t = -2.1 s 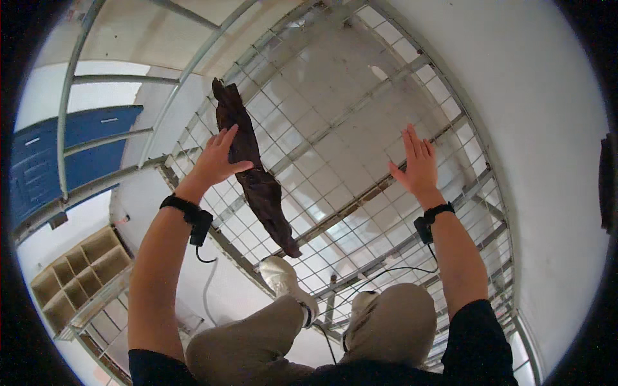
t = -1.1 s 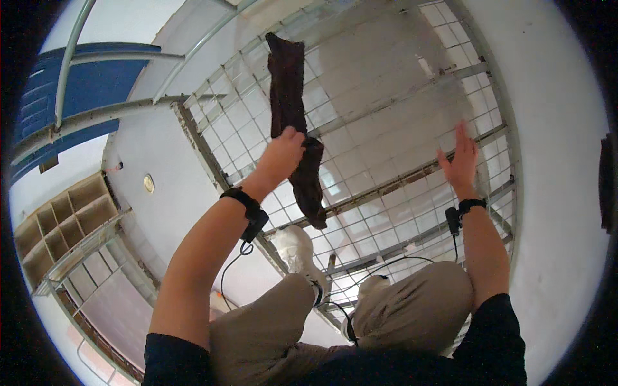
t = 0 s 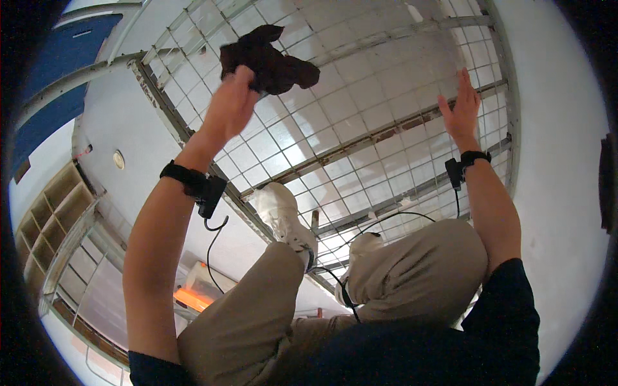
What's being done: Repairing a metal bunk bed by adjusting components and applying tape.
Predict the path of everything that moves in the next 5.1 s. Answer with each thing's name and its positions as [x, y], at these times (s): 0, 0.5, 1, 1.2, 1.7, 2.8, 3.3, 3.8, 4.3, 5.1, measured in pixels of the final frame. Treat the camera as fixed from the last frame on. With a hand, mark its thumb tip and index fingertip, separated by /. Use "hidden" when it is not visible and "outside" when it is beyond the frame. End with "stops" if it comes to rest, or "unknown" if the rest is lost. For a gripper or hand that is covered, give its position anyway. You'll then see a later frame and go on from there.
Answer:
dark brown cloth: [267, 65] [255, 78] [194, 99] [206, 104] [220, 77] [189, 82] [297, 20] [196, 65] [400, 26] [323, 13]
left hand: [252, 89]/[248, 76] [226, 97]/[223, 64] [187, 125]/[179, 112] [223, 121]/[215, 113] [204, 81]/[200, 74] [184, 81]/[177, 76] [304, 56]/[310, 37] [176, 57]/[170, 52] [360, 42]/[375, 29] [310, 23]/[310, 4]

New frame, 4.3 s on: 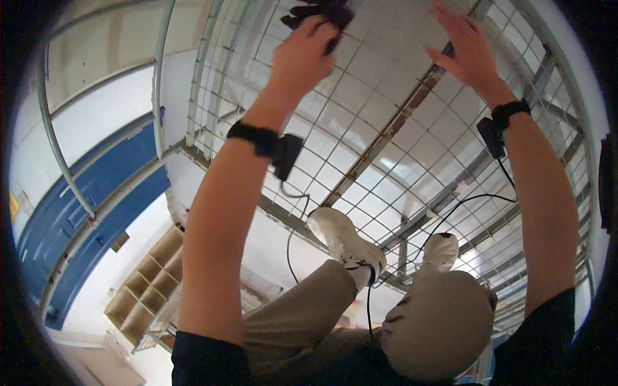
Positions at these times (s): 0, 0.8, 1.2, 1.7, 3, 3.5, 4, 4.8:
dark brown cloth: [323, 13] [266, 55] [297, 16] outside [166, 16] outside outside outside
left hand: [319, 49]/[320, 29] [271, 61]/[258, 48] [336, 29]/[325, 12] outside [139, 35]/[141, 8] outside outside outside
right hand: [435, 47]/[442, 9] [435, 49]/[435, 10] [436, 57]/[437, 18] [429, 59]/[431, 19] [425, 51]/[425, 21] [440, 51]/[436, 25] outside [436, 4]/outside

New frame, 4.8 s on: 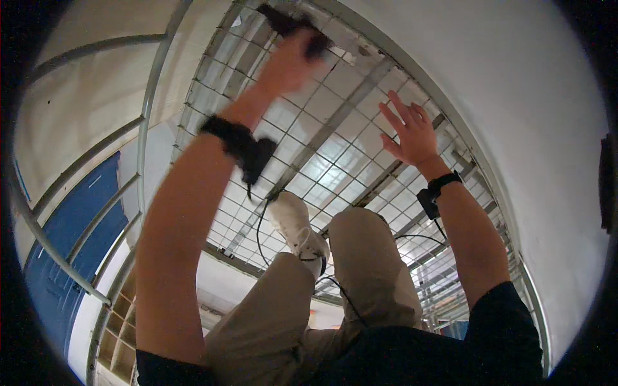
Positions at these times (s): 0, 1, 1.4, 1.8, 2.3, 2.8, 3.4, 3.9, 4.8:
dark brown cloth: [299, 30] [256, 69] [193, 213] [195, 193] [199, 152] [183, 192] [194, 99] [237, 36] [220, 206]
left hand: [318, 55]/[313, 34] [221, 93]/[227, 63] [190, 228]/[178, 215] [191, 185]/[185, 182] [201, 161]/[187, 155] [182, 184]/[174, 186] [230, 62]/[218, 52] [293, 15]/outside [231, 231]/[224, 221]
right hand: [386, 133]/[382, 103] [389, 133]/[386, 103] [396, 124]/[392, 96] [398, 120]/[396, 93] [399, 119]/[397, 93] [402, 123]/[402, 95] [394, 132]/[391, 103] [391, 133]/[388, 104] [394, 127]/[390, 98]

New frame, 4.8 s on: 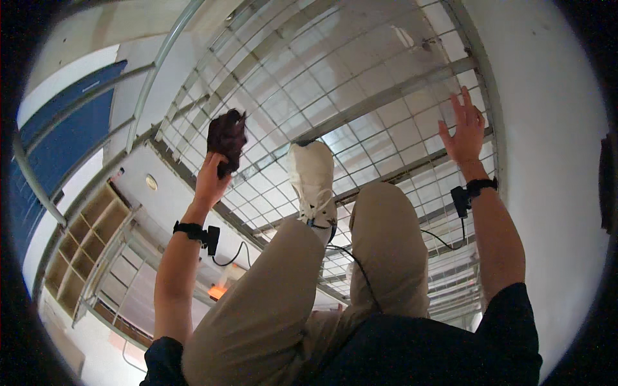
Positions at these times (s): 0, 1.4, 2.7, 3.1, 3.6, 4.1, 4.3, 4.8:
dark brown cloth: [227, 138] [456, 55] [216, 186] [224, 194] [271, 155] [354, 99] [401, 88] [464, 74]
left hand: [230, 170]/[226, 157] [455, 56]/[461, 38] [221, 199]/[212, 190] [230, 188]/[225, 183] [271, 134]/[263, 139] [377, 97]/[363, 83] [422, 81]/[413, 58] [457, 77]/[474, 51]

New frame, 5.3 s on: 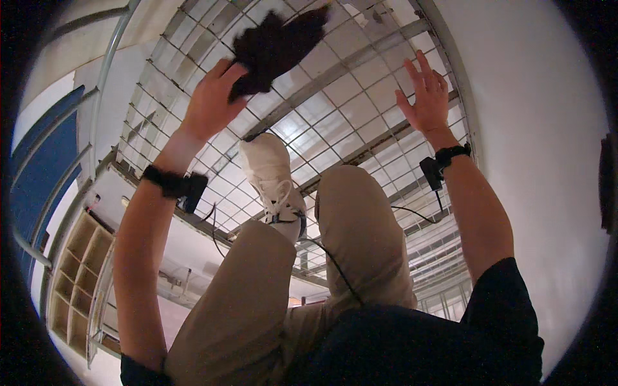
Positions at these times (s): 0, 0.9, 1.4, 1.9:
dark brown cloth: [273, 48] [207, 169] [221, 73] [212, 173]
left hand: [239, 96]/[244, 69] [205, 168]/[198, 154] [217, 85]/[205, 66] [203, 199]/[192, 189]

